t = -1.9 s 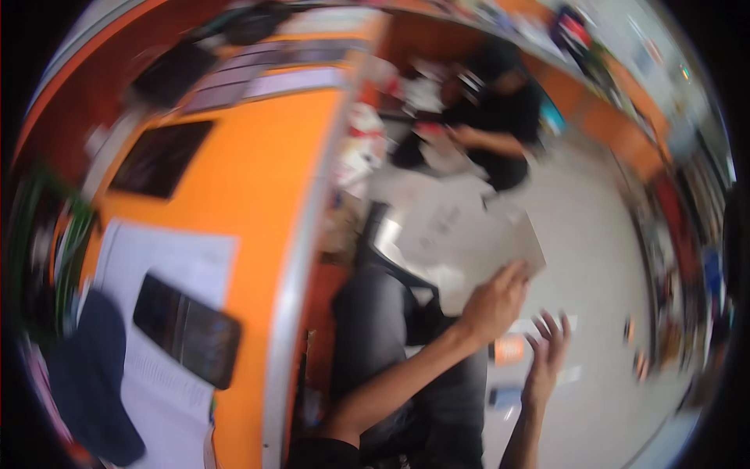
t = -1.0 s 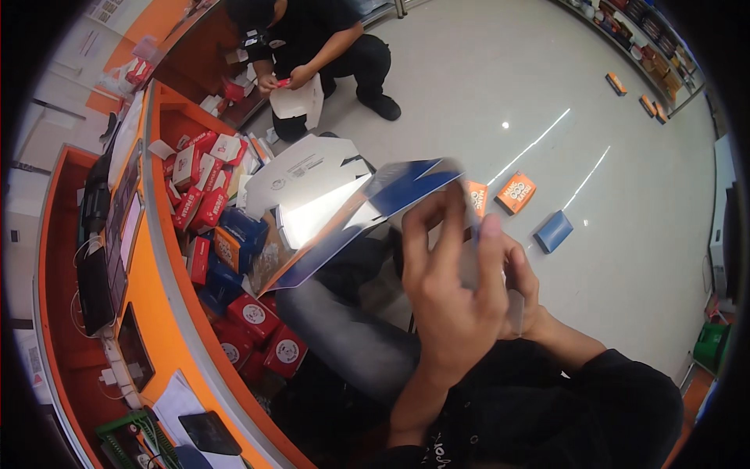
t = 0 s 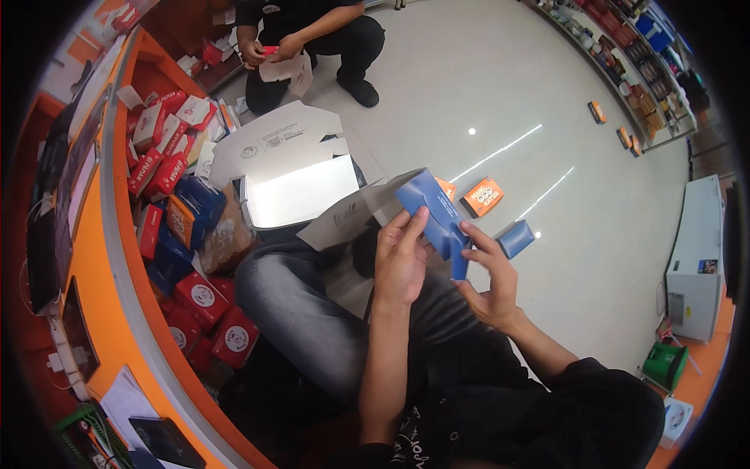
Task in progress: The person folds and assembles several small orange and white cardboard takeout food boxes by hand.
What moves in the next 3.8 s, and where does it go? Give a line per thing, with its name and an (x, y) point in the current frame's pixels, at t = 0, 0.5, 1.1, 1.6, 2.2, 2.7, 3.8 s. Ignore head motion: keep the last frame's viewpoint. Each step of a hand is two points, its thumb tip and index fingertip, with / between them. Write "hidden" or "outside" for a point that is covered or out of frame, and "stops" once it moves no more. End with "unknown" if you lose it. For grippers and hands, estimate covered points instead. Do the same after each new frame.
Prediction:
orange and blue cardboard takeout box: (412, 211) (424, 211) (428, 211) (433, 207) (424, 208) (406, 227) (467, 250)
left hand: (418, 209)/(433, 202) (446, 208)/(460, 205) (487, 239)/(484, 237) (481, 235)/(479, 233) (469, 230)/(470, 232) (458, 243)/(460, 231) (466, 261)/(440, 196)
right hand: (450, 282)/(462, 250) (463, 238)/(467, 212) (489, 198)/(490, 197) (480, 200)/(479, 203) (469, 199)/(473, 200) (457, 228)/(463, 227) (468, 223)/(457, 231)

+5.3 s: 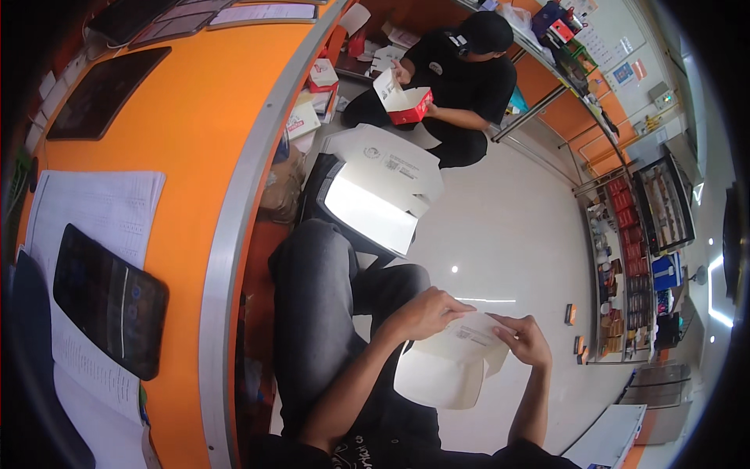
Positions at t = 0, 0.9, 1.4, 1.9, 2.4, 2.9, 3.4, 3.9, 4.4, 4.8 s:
orange and blue cardboard takeout box: (451, 358) (454, 361) (459, 346) (443, 363) (453, 374) (449, 370) (470, 328) (467, 358) (481, 318) (480, 319)
left hand: (465, 316)/(470, 311) (471, 334)/(454, 331) (432, 342)/(442, 323) (453, 356)/(435, 340) (477, 338)/(473, 313) (475, 326)/(473, 311) (466, 292)/(458, 280) (484, 344)/(485, 308) (489, 334)/(485, 297) (488, 333)/(484, 283)
right hand: (495, 331)/(488, 314) (494, 338)/(492, 332) (511, 343)/(495, 325) (484, 358)/(483, 340) (483, 342)/(480, 326) (490, 325)/(477, 317) (509, 318)/(513, 299) (486, 356)/(486, 317) (499, 307)/(499, 299) (503, 315)/(515, 288)

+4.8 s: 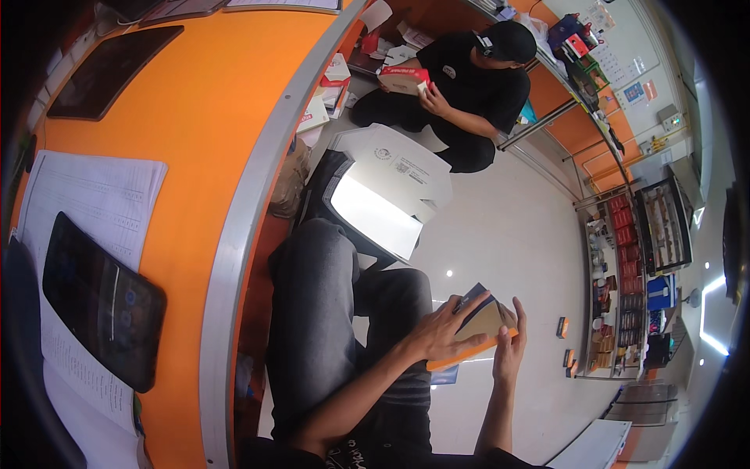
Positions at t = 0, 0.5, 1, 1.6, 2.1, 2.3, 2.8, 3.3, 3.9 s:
orange and blue cardboard takeout box: (478, 327) (483, 329) (470, 316) (467, 306) (458, 300) (451, 299) (445, 303) (452, 310) (441, 309)
left hand: (486, 342)/(485, 291) (485, 331)/(486, 293) (475, 319)/(477, 290) (466, 306)/(454, 275) (453, 297)/(432, 267) (441, 287)/(423, 267) (425, 274)/(425, 260) (439, 287)/(440, 275) (415, 278)/(408, 261)
right hand: (501, 325)/(515, 298) (497, 339)/(517, 301) (473, 315)/(504, 283) (457, 325)/(486, 299) (435, 332)/(453, 301) (427, 333)/(441, 303) (426, 329)/(434, 306) (440, 308)/(452, 281) (428, 336)/(474, 301)

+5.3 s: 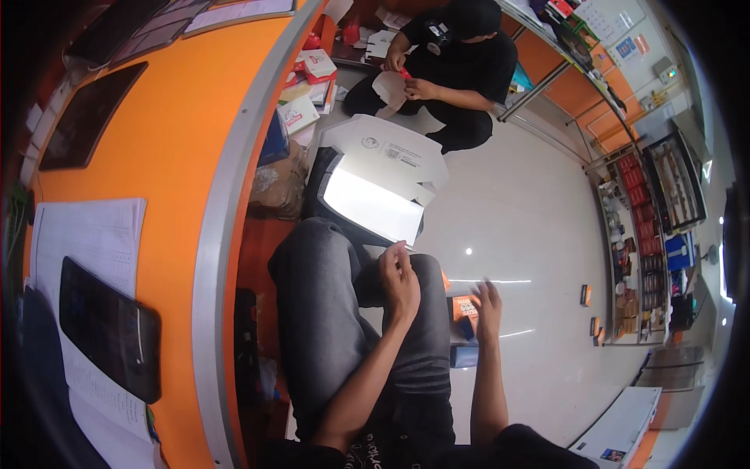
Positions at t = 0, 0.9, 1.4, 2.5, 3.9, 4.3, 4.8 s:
orange and blue cardboard takeout box: (380, 178) (401, 180) (481, 192) (430, 287) (438, 272) (431, 264) (439, 280)
left hand: (402, 250)/(404, 245) (394, 240)/(391, 235) (440, 256)/(422, 238) (486, 316)/(468, 284) (478, 290)/(478, 303) (465, 275)/(468, 297) (492, 301)/(490, 298)
right hand: (482, 286)/(484, 281) (440, 221)/(442, 220) (517, 252)/(512, 244) (467, 341)/(464, 322) (475, 322)/(478, 305) (468, 328)/(465, 312) (477, 318)/(505, 294)

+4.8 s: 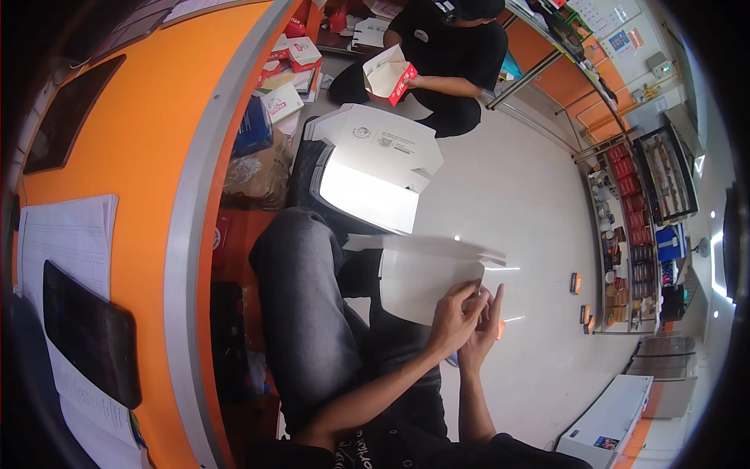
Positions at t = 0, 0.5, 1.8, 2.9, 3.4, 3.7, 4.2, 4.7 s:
orange and blue cardboard takeout box: (428, 276) (426, 267) (420, 277) (476, 301) (474, 303) (473, 312) (452, 347) (455, 350)
left hand: (481, 292)/(479, 288) (468, 301)/(468, 299) (457, 297)/(459, 295) (462, 266)/(453, 259) (451, 252)/(440, 269) (452, 260)/(451, 261) (453, 308)/(467, 295) (471, 329)/(459, 325)
right hand: (466, 309)/(495, 284) (492, 268)/(491, 270) (458, 288)/(460, 289) (508, 287)/(517, 286) (525, 305)/(520, 289) (513, 298)/(508, 305) (493, 317)/(487, 296) (485, 335)/(476, 319)

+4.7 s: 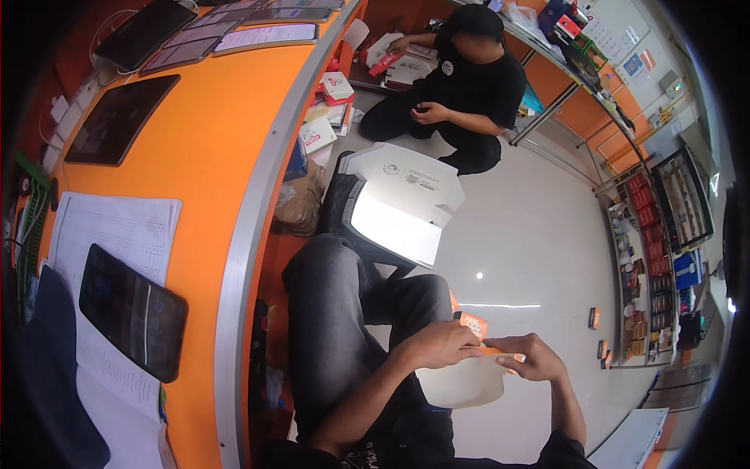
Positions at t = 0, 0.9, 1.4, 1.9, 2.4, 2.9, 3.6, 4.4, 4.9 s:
orange and blue cardboard takeout box: (466, 373) (464, 369) (458, 374) (464, 372) (456, 371) (480, 336) (476, 319) (464, 339) (487, 333)
left hand: (482, 352)/(472, 350) (449, 380)/(457, 356) (467, 366)/(456, 344) (486, 331)/(476, 318) (481, 328)/(479, 313) (481, 304)/(473, 289) (477, 293)/(467, 282) (472, 302)/(477, 289) (481, 314)/(472, 297)
right hand: (496, 360)/(488, 345) (512, 369)/(489, 348) (487, 366)/(486, 349) (492, 335)/(492, 318) (490, 327)/(478, 324) (503, 317)/(506, 300) (508, 304)/(516, 280) (483, 313)/(486, 288) (513, 325)/(526, 298)

